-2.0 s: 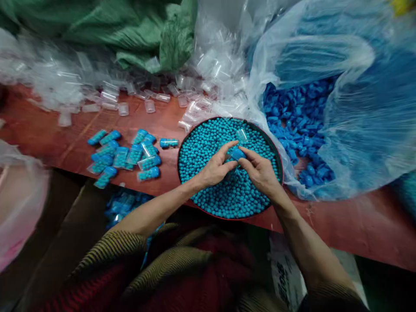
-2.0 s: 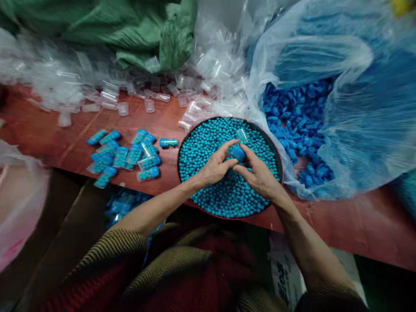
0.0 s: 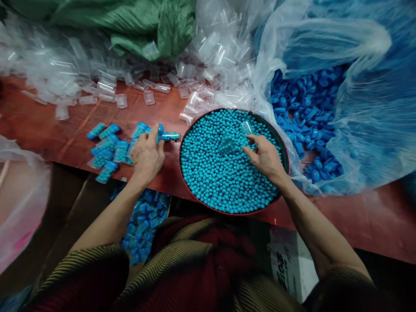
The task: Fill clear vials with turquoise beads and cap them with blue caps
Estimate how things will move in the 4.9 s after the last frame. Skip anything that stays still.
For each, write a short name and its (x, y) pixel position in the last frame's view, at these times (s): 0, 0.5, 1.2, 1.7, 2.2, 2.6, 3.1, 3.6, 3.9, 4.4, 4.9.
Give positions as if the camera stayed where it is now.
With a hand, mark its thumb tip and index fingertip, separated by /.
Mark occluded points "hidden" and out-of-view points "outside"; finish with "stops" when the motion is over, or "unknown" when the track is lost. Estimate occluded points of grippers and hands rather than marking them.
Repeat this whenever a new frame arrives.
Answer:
clear vial of turquoise beads: (157, 135) (160, 127) stops
clear vial of turquoise beads: (226, 148) (227, 147) (226, 151) (228, 148) (229, 150) (229, 149) (225, 146) (226, 147) (225, 147) (225, 149) (228, 156)
blue cap: hidden hidden hidden hidden hidden hidden (259, 146) (246, 144) (241, 154) (232, 149) (232, 154)
left hand: (164, 141)/(160, 127) (227, 152)/(226, 143) (228, 153)/(229, 148) (228, 152)/(230, 148) (229, 152)/(230, 148) (230, 153)/(232, 149) (227, 150)/(227, 149) (227, 152)/(228, 149) (225, 150)/(226, 149) (233, 155)/(230, 137) (233, 156)/(233, 146)
right hand: (243, 148)/(244, 137) (240, 133)/(241, 121) unknown

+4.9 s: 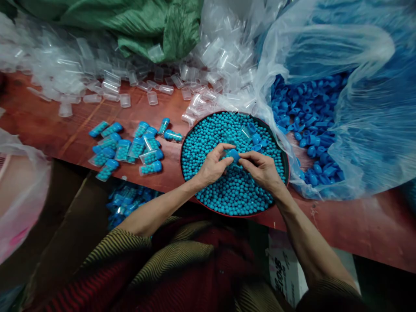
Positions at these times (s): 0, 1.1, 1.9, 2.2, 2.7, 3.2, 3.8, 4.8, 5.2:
clear vial of turquoise beads: (229, 158) (235, 167) (166, 140) stops
blue cap: (233, 155) (239, 157) (163, 131) stops
clear vial of turquoise beads: hidden hidden (228, 147) (229, 145) (231, 144) (232, 144) (231, 150) (234, 154) (235, 166)
blue cap: hidden hidden hidden (260, 143) (248, 142) (239, 143) (235, 147) (236, 149) (237, 157)
left hand: (234, 157)/(235, 148) (240, 162)/(239, 154) (197, 143)/(198, 137) (231, 147)/(230, 138) (230, 150)/(232, 143) (231, 147)/(234, 143) (238, 152)/(237, 138) (235, 160)/(239, 140) (241, 163)/(240, 152)
right hand: (241, 161)/(236, 158) (222, 175)/(238, 149) (261, 137)/(270, 138) (256, 145)/(256, 140) (246, 146)/(241, 137) (245, 145)/(241, 141) (242, 150)/(235, 150) (232, 163)/(234, 143) (224, 174)/(236, 144)

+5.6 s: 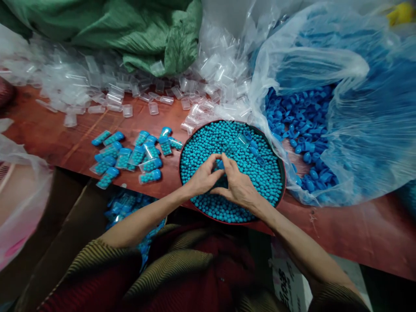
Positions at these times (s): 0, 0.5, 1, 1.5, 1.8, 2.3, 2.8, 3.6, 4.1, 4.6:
clear vial of turquoise beads: (218, 169) (196, 164) (176, 159) (176, 159) (176, 159) (176, 159) (176, 159) (176, 159) (176, 159) hidden
blue cap: (220, 164) (198, 158) (179, 152) (179, 152) (179, 152) (179, 152) (179, 152) (179, 152) (179, 152) hidden
clear vial of turquoise beads: hidden hidden (221, 150) (232, 153) (233, 155) (232, 151) (232, 157) (234, 159) (236, 170) (172, 144)
blue cap: hidden (255, 151) (259, 151) (251, 153) (238, 154) (238, 150) (236, 153) (236, 153) (237, 160) (179, 141)
left hand: (223, 169)/(224, 158) (163, 143)/(163, 132) (215, 147)/(215, 141) (234, 158)/(233, 151) (235, 157)/(236, 155) (237, 156)/(239, 147) (238, 159)/(239, 150) (238, 160)/(240, 144) (240, 163)/(237, 157) (179, 147)/(181, 136)
right hand: (213, 184)/(221, 153) (254, 154)/(257, 148) (253, 157)/(253, 145) (250, 157)/(248, 152) (241, 157)/(238, 152) (240, 151)/(236, 154) (240, 159)/(233, 158) (225, 172)/(236, 145) (224, 176)/(233, 152) (244, 167)/(251, 146)

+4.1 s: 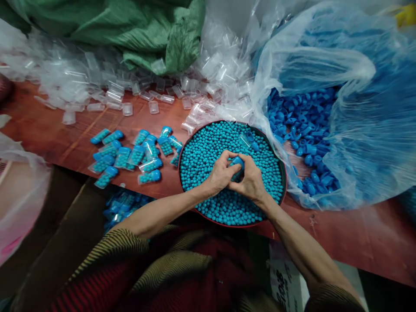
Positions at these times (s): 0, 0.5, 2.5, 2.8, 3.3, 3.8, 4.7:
clear vial of turquoise beads: (237, 172) (172, 145) hidden hidden hidden hidden hidden
blue cap: (238, 162) (179, 141) hidden hidden hidden hidden hidden
bunch of clear vials: hidden hidden (220, 112) (221, 108) (228, 130) (227, 147) (232, 152)
left hand: (241, 165)/(238, 158) (180, 148)/(181, 136) unknown
right hand: (225, 177)/(234, 154) (245, 169)/(253, 148) (238, 123)/(240, 114) (231, 111)/(236, 99) (231, 138)/(227, 123) (246, 152)/(238, 138) (235, 154)/(231, 148)

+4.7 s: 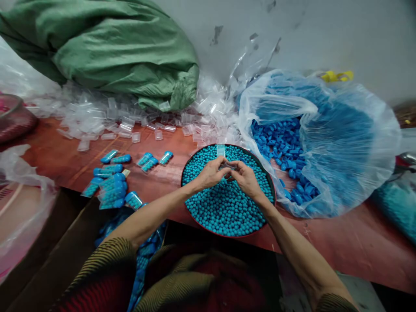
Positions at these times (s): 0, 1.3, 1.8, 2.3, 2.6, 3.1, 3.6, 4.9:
bunch of clear vials: (226, 167) (222, 178) (218, 184) (221, 180) (220, 179) (225, 183) (221, 183) (230, 184)
left hand: (227, 168)/(229, 167) (230, 184)/(223, 166) (217, 194)/(216, 181) (220, 189)/(224, 176) (220, 191)/(223, 175) (223, 195)/(228, 179) (220, 198)/(222, 179) (233, 196)/(238, 172)
right hand: (229, 170)/(225, 165) (223, 184)/(225, 183) (226, 191)/(224, 190) (225, 178)/(220, 173) (236, 171)/(238, 163) (225, 173)/(225, 181) (242, 150)/(242, 146) (229, 175)/(228, 173)

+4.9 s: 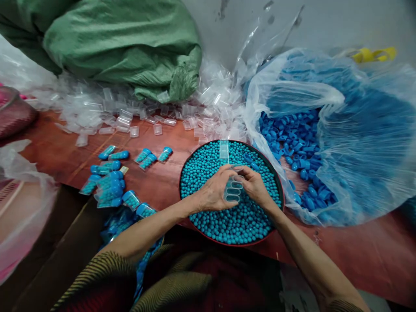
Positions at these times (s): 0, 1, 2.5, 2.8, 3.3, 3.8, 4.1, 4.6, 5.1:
bunch of clear vials: (233, 188) (217, 184) (225, 179) (224, 180) (227, 182) (222, 180) (224, 182) (221, 187) (221, 183)
left hand: (235, 201)/(243, 175) (210, 193)/(219, 171) (231, 192)/(230, 169) (231, 194)/(229, 169) (236, 199)/(227, 166) (224, 195)/(224, 170) (220, 192)/(221, 175) (220, 196)/(221, 184) (220, 195)/(216, 177)
right hand: (232, 177)/(231, 173) (222, 204)/(218, 198) (237, 162)/(227, 163) (236, 155)/(232, 155) (246, 153)/(234, 160) (227, 169)/(221, 165) (241, 176)/(234, 171) (230, 193)/(222, 187) (230, 174)/(223, 171)

